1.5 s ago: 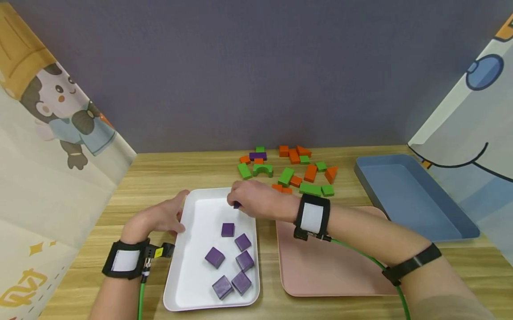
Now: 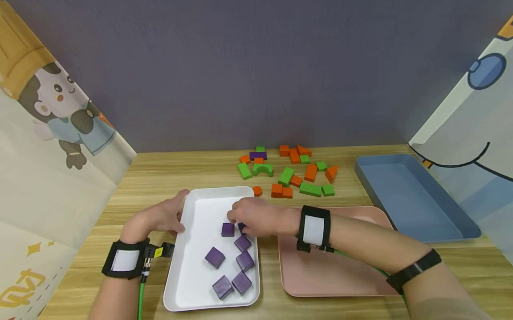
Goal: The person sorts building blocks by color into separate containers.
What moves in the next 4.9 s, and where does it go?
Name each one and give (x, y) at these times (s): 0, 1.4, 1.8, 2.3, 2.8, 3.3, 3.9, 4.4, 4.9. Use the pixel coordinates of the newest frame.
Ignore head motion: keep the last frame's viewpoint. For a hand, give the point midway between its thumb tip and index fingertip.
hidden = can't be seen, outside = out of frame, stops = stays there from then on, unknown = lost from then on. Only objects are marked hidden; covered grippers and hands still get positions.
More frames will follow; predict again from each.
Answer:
long purple block: (258, 156) (258, 156) (255, 155) (254, 156) (258, 160) (249, 160) (231, 208) (229, 242) (233, 252)
right hand: (240, 227) (247, 154) (252, 156) (253, 158) (259, 163) (248, 164) (230, 209) (229, 241) (236, 251)

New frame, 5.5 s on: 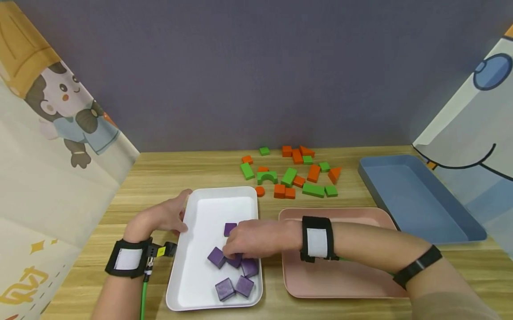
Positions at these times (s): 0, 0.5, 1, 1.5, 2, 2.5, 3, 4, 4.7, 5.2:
white tray: (216, 248) (217, 248) (216, 248) (216, 249) (216, 250) (214, 250) (207, 251) (190, 240) (193, 237) (193, 237)
pink tray: (343, 253) (343, 253) (343, 253) (343, 253) (343, 253) (343, 253) (341, 251) (313, 248) stops
long purple block: (235, 260) (230, 264) (230, 265) (233, 264) (247, 262) stops
left hand: (190, 213) (190, 213) (190, 212) (189, 212) (188, 213) (187, 214) (179, 215) (167, 206) (184, 170) (248, 136)
right hand: (239, 259) (234, 264) (234, 266) (243, 257) (319, 213) (395, 218) (393, 234) (362, 226) stops

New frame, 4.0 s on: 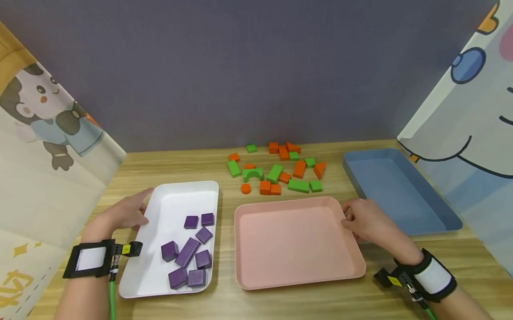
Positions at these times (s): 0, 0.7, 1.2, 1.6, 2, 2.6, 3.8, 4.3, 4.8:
green rectangular block: (234, 168) (234, 168) (234, 168) (234, 168) (235, 173) (238, 181) (249, 242) stops
left hand: (152, 207) (167, 170) (231, 134) (245, 169) (238, 180) (244, 189) (246, 248) (250, 247) (265, 204)

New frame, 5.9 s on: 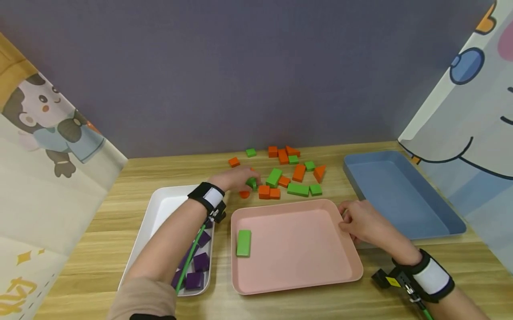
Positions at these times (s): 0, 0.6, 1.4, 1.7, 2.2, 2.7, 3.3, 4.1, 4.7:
green arch block: (252, 182) (245, 180) (277, 231) (274, 241) (265, 251) (262, 252) (258, 241) stops
left hand: (257, 190) (254, 188) (284, 236) (279, 248) (268, 262) (265, 263) (299, 213) (287, 177) (276, 183)

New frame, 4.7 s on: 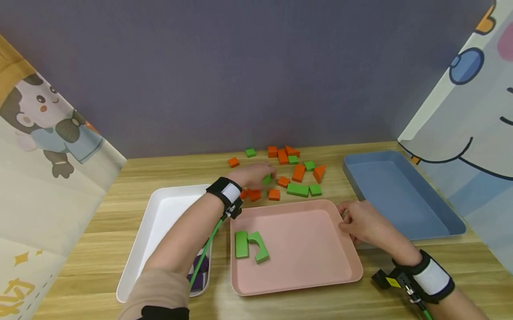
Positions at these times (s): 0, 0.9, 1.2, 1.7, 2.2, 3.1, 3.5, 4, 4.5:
green rectangular block: (268, 179) hidden hidden (290, 273) (287, 276) (282, 270) stops
left hand: (276, 184) (289, 245) (294, 266) (298, 276) (293, 282) (287, 171) (275, 153) (265, 156) (259, 160)

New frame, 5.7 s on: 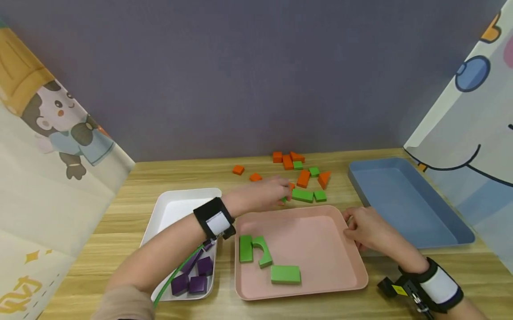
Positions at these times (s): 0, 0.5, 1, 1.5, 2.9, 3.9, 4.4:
small green square block: hidden (289, 250) (287, 255) (284, 259) stops
green rectangular block: (302, 196) (302, 196) (302, 196) (302, 196) (302, 196) (306, 190) (313, 218)

